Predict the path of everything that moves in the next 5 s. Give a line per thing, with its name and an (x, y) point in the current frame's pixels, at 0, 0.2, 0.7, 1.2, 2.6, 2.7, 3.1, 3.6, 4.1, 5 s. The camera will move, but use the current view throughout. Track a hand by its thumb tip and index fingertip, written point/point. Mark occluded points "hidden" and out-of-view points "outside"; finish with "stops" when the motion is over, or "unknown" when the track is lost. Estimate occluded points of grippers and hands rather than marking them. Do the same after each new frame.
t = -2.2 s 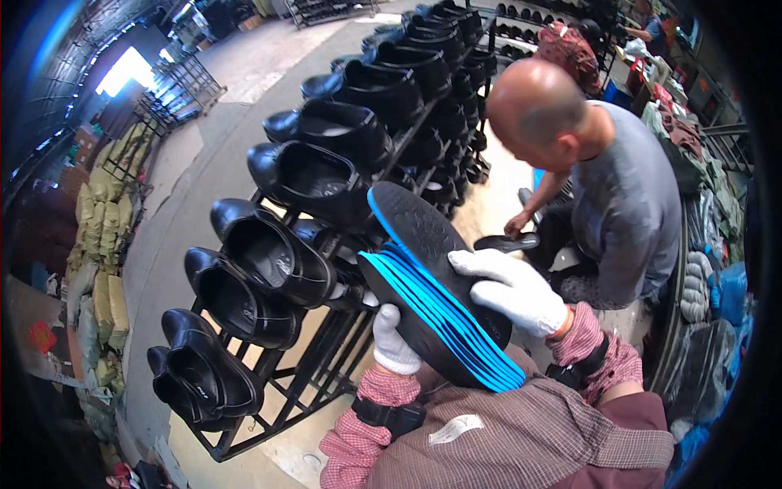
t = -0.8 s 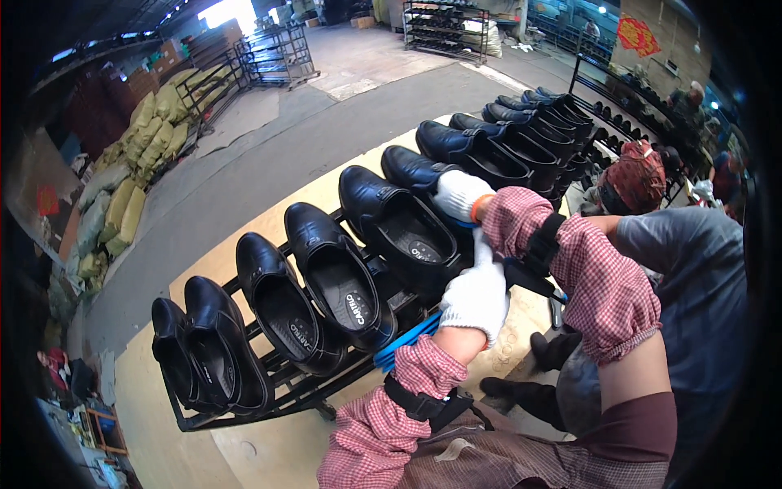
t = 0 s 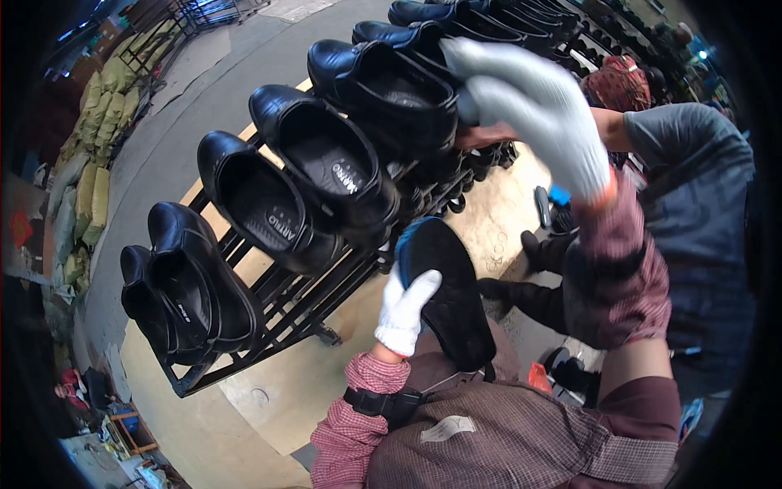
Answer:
stack of black and blue insoles: (447, 293) (424, 325) (414, 344) (417, 330) (396, 268) (398, 281) (396, 307) (415, 303) (422, 254) (381, 321)
black and blue insole: hidden hidden hidden (457, 328) (473, 289) (470, 292) (473, 320) (539, 293) outside hidden
left hand: (435, 273)/(423, 248) (379, 293)/(400, 280) (411, 340)/(429, 322) (421, 326)/(431, 298) (403, 289)/(388, 253) (396, 309)/(382, 272) (395, 334)/(378, 294) (411, 327)/(395, 287) (415, 287)/(396, 249) (427, 280)/(414, 278)
right hand: (465, 118)/(451, 63) (446, 361)/(454, 287) (432, 386)/(450, 350) (460, 358)/(465, 318) (483, 339)/(480, 302) (477, 340)/(473, 304) (469, 360)/(470, 324) (534, 338)/(541, 309) (630, 21)/(625, 9) (367, 244)/(369, 236)

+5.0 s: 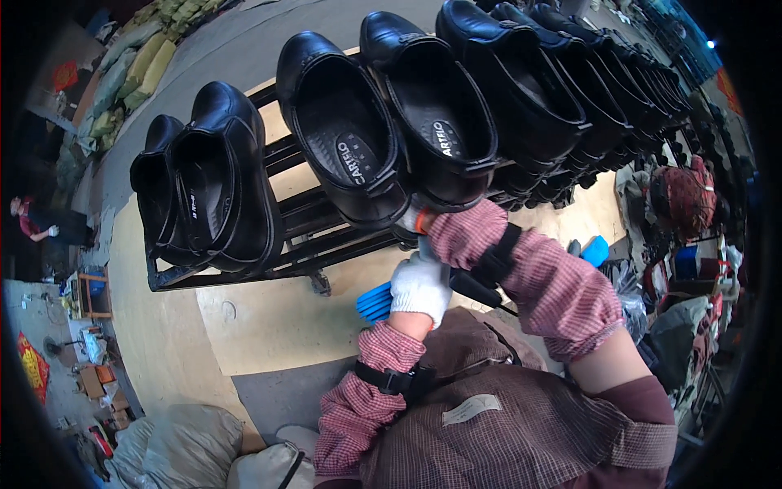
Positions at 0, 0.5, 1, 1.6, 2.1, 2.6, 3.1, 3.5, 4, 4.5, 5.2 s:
stack of black and blue insoles: (385, 297) (388, 300) (377, 318) (415, 315) (437, 308) (475, 241) (419, 275) (429, 289) (488, 232) (464, 294) (433, 329)
black and blue insole: hidden hidden hidden hidden hidden (565, 244) (480, 227) hidden hidden hidden hidden
left hand: (448, 277)/(436, 270) (433, 282)/(430, 258) (346, 311)/(383, 300) (368, 313)/(412, 291) (392, 291)/(429, 277) (470, 264)/(453, 230) (486, 249)/(473, 239) (481, 258)/(474, 233) (501, 244)/(488, 216) (457, 298)/(458, 278) (387, 290)/(410, 270)
right hand: (411, 217)/(416, 209) (454, 254)/(448, 238) (417, 300)/(413, 249) (468, 309)/(445, 274) (467, 324)/(450, 270) (570, 268)/(563, 236) (471, 205)/(472, 202) (417, 177)/(405, 167) (429, 168)/(421, 167) (546, 288)/(533, 241) (502, 399)/(476, 383)

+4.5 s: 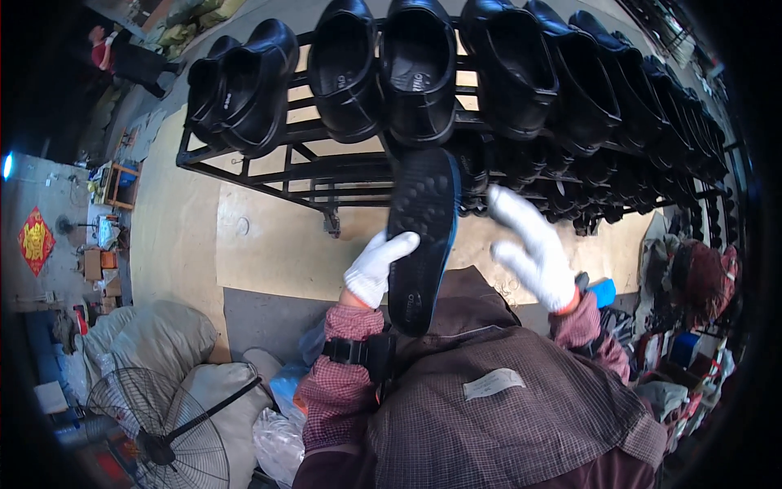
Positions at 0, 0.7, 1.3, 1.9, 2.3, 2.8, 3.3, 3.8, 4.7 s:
stack of black and blue insoles: (422, 238) (375, 248) (378, 222) (433, 219) (477, 223) (499, 219) (510, 248) (524, 253) (484, 198)
left hand: (411, 235)/(423, 225) (355, 210)/(382, 202) (365, 207)/(365, 200) (423, 227)/(445, 213) (455, 226)/(473, 218) (477, 226)/(502, 230) (484, 204)/(528, 222) (495, 225)/(518, 234) (543, 193)/(536, 175)
right hand: (491, 250)/(489, 201) (410, 336)/(386, 302) (382, 333)/(377, 328) (458, 290)/(472, 209) (513, 268)/(517, 227) (523, 290)/(524, 252) (537, 280)/(521, 248) (558, 275)/(570, 240) (609, 207)/(595, 191)

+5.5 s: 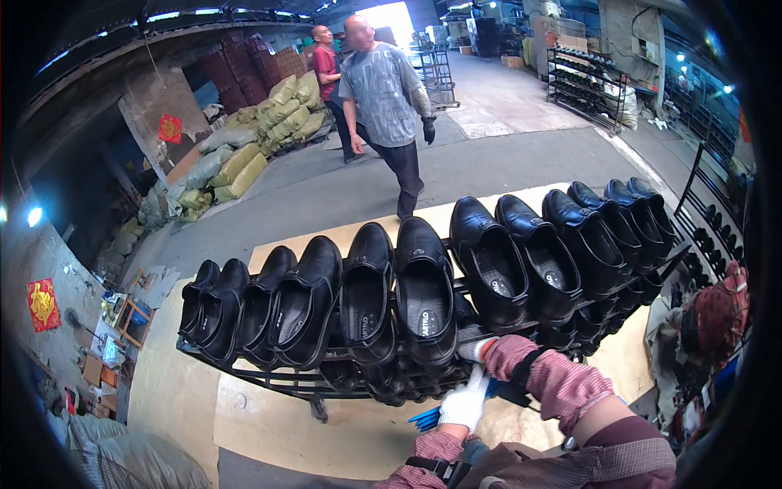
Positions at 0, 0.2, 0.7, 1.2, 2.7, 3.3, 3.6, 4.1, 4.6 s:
stack of black and blue insoles: (437, 413) (433, 415) (421, 435) (453, 431) (471, 439) (397, 462) (388, 450) (376, 428) (381, 430)
black and blue insole: hidden hidden hidden hidden (533, 417) (446, 444) (439, 424) (402, 411) hidden
left hand: (479, 396)/(482, 378) (476, 399)/(482, 376) (411, 437)/(418, 426) (433, 439)/(462, 416) (463, 460)/(452, 444) (382, 459)/(397, 454) (389, 453)/(386, 448) (403, 408)/(394, 394) (406, 416)/(399, 402)
right hand: (449, 343)/(450, 343) (447, 342)/(444, 340) (451, 432)/(447, 394) (477, 471)/(479, 423) (545, 440)/(539, 414) (463, 468)/(453, 441) (454, 447)/(442, 422) (399, 415)/(402, 402) (383, 374)/(378, 360)

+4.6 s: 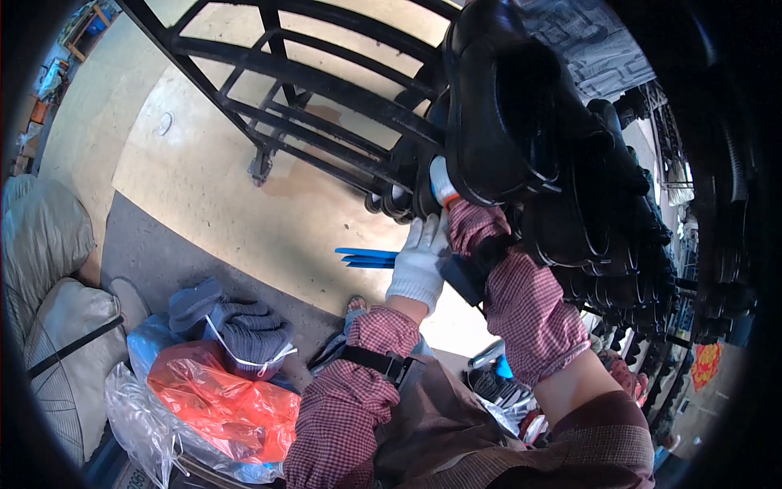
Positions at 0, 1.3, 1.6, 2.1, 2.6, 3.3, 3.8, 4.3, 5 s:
stack of black and blue insoles: (376, 258) (427, 304) (438, 323) (468, 283) (420, 262) (407, 283) (373, 369) hidden hidden
black and blue insole: hidden (487, 305) (499, 335) (534, 331) (490, 264) hidden hidden hidden hidden
left hand: (431, 259)/(432, 230) (397, 312)/(419, 298) (441, 326)/(447, 319) (463, 301)/(449, 292) (469, 273)/(476, 253) (449, 285)/(456, 267) (379, 382)/(404, 343) unknown
right hand: (420, 170)/(427, 146) (499, 332)/(502, 282) (514, 333)/(511, 305) (533, 346)/(528, 312) (486, 252)/(486, 236) (496, 197)/(487, 180) (439, 451)/(477, 366) unknown

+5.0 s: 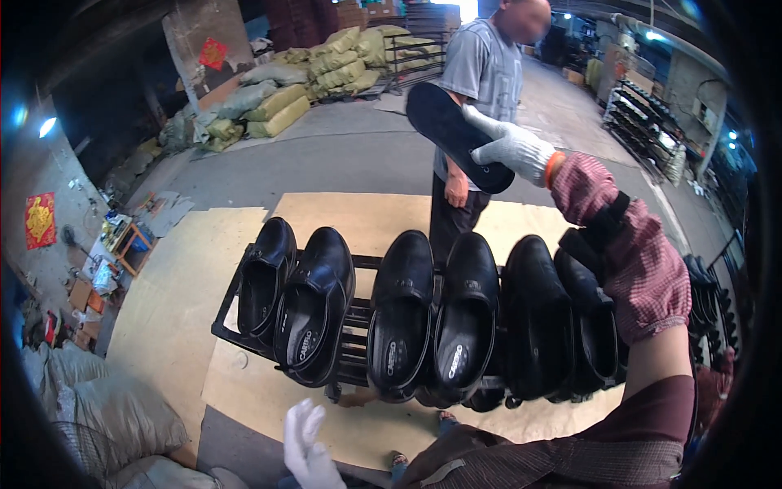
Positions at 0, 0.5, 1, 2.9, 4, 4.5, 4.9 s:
stack of black and blue insoles: (457, 137) (402, 487) (464, 466) (485, 426) (510, 432) (492, 459) outside
black leather loafer: hidden hidden hidden hidden (525, 391) (533, 437) (522, 478)
left hand: (322, 438)/(303, 403) outside/(397, 437) (462, 471)/(489, 456) (524, 402)/(524, 382) (503, 444)/(501, 436) (493, 458)/(495, 449) outside/(520, 483)
right hand: (483, 159)/(470, 117) outside/(461, 485) outside/(485, 472) (515, 378)/(511, 369) (527, 390)/(528, 376) (545, 472)/(548, 457) outside

